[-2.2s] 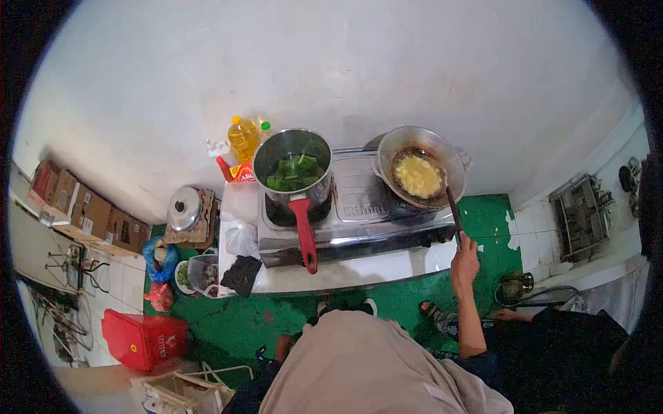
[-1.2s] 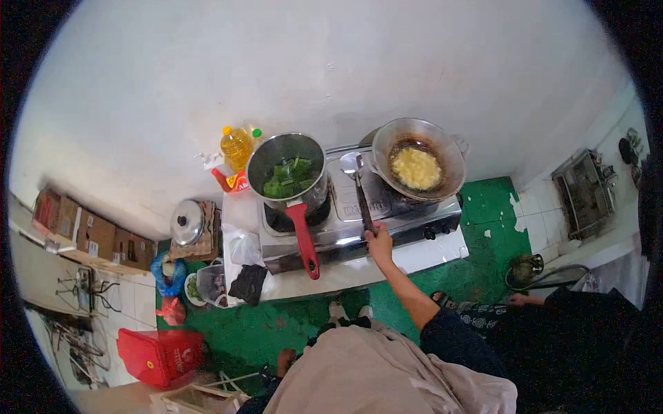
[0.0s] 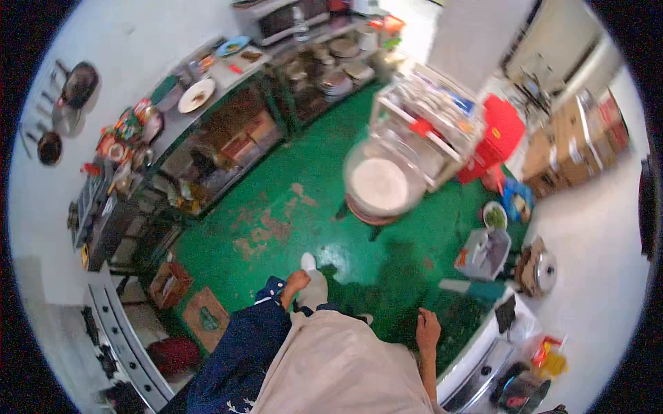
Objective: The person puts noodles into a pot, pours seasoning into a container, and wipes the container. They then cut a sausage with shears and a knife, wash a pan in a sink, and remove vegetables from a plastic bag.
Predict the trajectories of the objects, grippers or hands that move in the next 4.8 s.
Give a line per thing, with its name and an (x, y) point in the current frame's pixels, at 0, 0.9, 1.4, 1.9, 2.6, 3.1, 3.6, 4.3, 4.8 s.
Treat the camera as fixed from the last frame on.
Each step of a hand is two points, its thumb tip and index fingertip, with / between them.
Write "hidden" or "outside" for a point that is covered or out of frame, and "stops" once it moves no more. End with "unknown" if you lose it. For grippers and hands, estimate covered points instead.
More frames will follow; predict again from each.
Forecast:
instant noodle packet: (211, 60) (211, 60) (205, 60) (181, 76) (217, 100) (283, 194) (510, 388) (539, 408) (550, 405)
block of dry noodles: hidden hidden hidden hidden (242, 120) (311, 208) hidden hidden (528, 399)
left hand: (309, 277)/(306, 277) (183, 132)/(188, 134) (169, 106)/(173, 107) (177, 73)/(176, 70) (194, 105)/(204, 74) (246, 217)/(285, 188) (451, 280)/(488, 237) (553, 325)/(557, 302) (569, 335)/(573, 317)
right hand: (421, 317)/(422, 310) (196, 67)/(198, 65) (201, 64)/(199, 59) (176, 64)/(182, 62) (202, 106)/(215, 100) (271, 222)/(285, 207) (491, 408)/(506, 391) (544, 412)/outside (554, 409)/(556, 408)

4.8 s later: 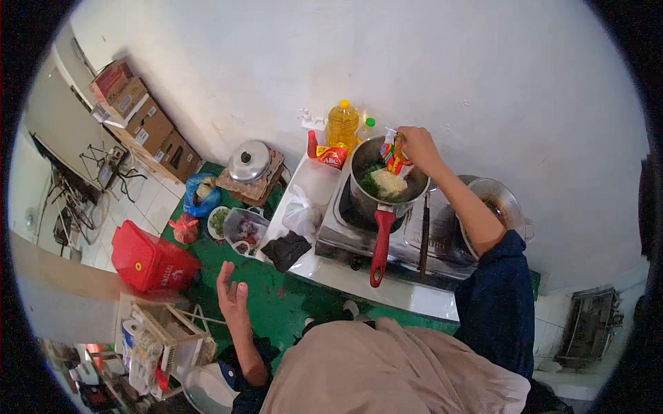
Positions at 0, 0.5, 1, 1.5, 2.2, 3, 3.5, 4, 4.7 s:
instant noodle packet: (395, 151) (397, 143) (415, 145) (255, 330) (304, 351) outside outside outside hidden
left hand: (243, 283)/(226, 263) (247, 287)/(233, 271) (256, 307)/(243, 289) (272, 334)/(261, 319) (296, 351)/(299, 342) outside outside outside outside
right hand: (402, 138)/(399, 134) (406, 137)/(403, 128) (436, 135)/(433, 130) (287, 324)/(289, 314) (312, 338)/(310, 333) outside outside outside outside

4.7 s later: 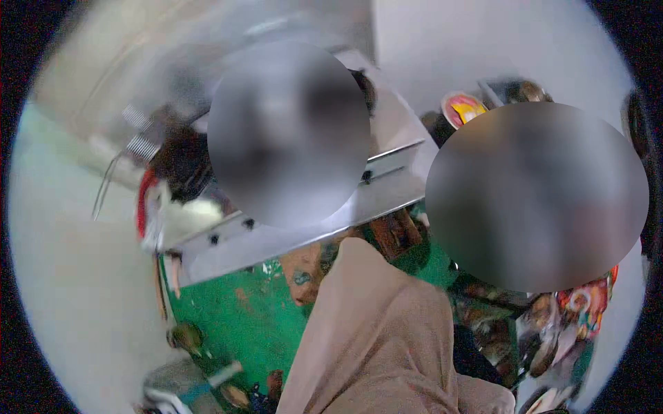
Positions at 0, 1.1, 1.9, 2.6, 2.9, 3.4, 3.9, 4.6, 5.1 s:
left hand: (292, 373)/(290, 368) outside outside outside outside outside stops
right hand: (426, 299)/(431, 296) outside outside outside outside outside outside outside outside

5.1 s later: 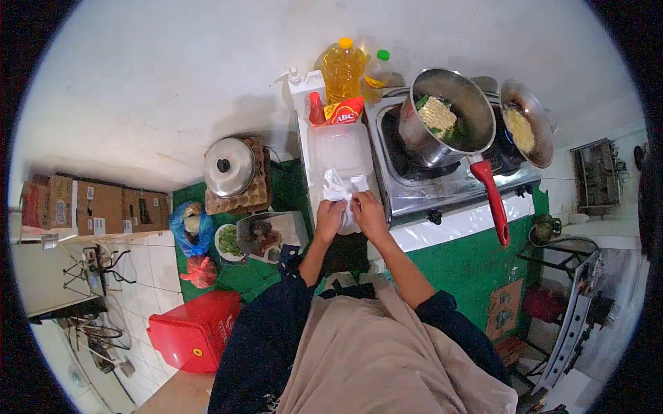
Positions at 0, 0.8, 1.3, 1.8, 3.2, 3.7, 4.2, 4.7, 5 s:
white plastic bag: (345, 200) (342, 201) (351, 206) (350, 205) (346, 205) (342, 200) (353, 209) (358, 214) (356, 214)
left hand: (345, 205)/(345, 200) (338, 193)/(328, 189) (351, 199)/(347, 193) (344, 196)/(342, 193) (338, 204)/(338, 199) (345, 210)/(337, 206) (342, 207)/(335, 205) (347, 212)/(340, 209) (337, 211)/(333, 209)
right hand: (354, 202)/(356, 198) (352, 200)/(357, 199) (353, 202)/(356, 197) (354, 203)/(359, 200) (350, 197)/(350, 204) (348, 216)/(347, 200) (347, 203)/(347, 187) (354, 210)/(354, 187) (351, 215)/(346, 196)

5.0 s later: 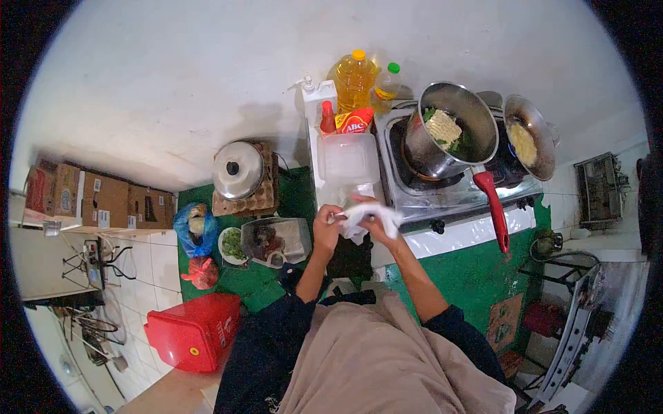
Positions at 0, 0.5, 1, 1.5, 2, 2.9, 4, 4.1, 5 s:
white plastic bag: (362, 220) (346, 212) (359, 213) (368, 219) (361, 240) (358, 220) (357, 224) (355, 226) (385, 241)
left hand: (343, 216)/(339, 214) (335, 217)/(335, 214) (348, 204)/(345, 192) (361, 212)/(356, 212) (333, 241)/(335, 232) (340, 241)/(343, 230) (326, 212)/(323, 215) (327, 213)/(323, 216) (350, 223)/(370, 212)
right hand: (357, 219)/(353, 201) (364, 209)/(366, 204) (381, 215)/(383, 211) (382, 225)/(382, 223) (375, 242)/(368, 229) (351, 221)/(352, 217) (353, 235)/(360, 217) (360, 233)/(363, 208) (395, 214)/(397, 196)

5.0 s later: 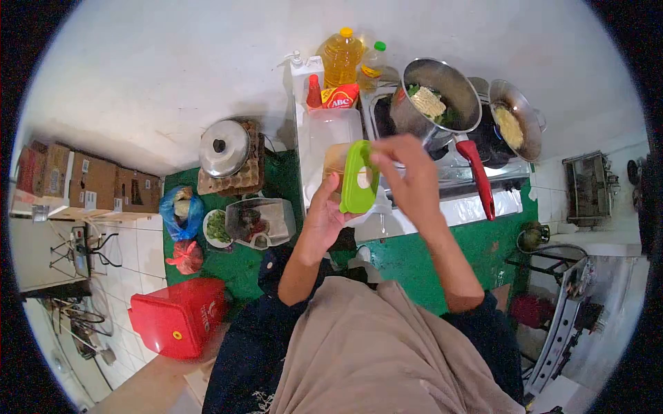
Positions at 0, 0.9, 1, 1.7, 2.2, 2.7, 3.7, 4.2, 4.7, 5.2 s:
plastic container with green lid: (351, 177) (353, 242) (366, 251) (478, 299) (549, 299) (567, 285) (560, 307) (547, 344) (550, 357) (548, 363)
thin rubber band: hidden hidden hidden hidden (539, 340) (559, 316) (523, 364) hidden hidden hidden
left hand: (332, 176)/(353, 168) (342, 237)/(352, 226) (362, 256)/(364, 238) (478, 281)/(485, 291) (551, 291)/(550, 298) (570, 277)/(568, 283) (562, 304)/(559, 308) (547, 346)/(545, 345) (550, 357)/(550, 357) (541, 363)/(547, 355)
right hand: (376, 161)/(379, 146) (378, 254)/(377, 250) (388, 250)/(386, 249) (498, 327)/(495, 327) (539, 341)/(540, 340) (560, 316)/(561, 314) (524, 364)/(523, 363) (500, 379)/(499, 380) (547, 365)/(549, 360) (540, 377)/(551, 369)

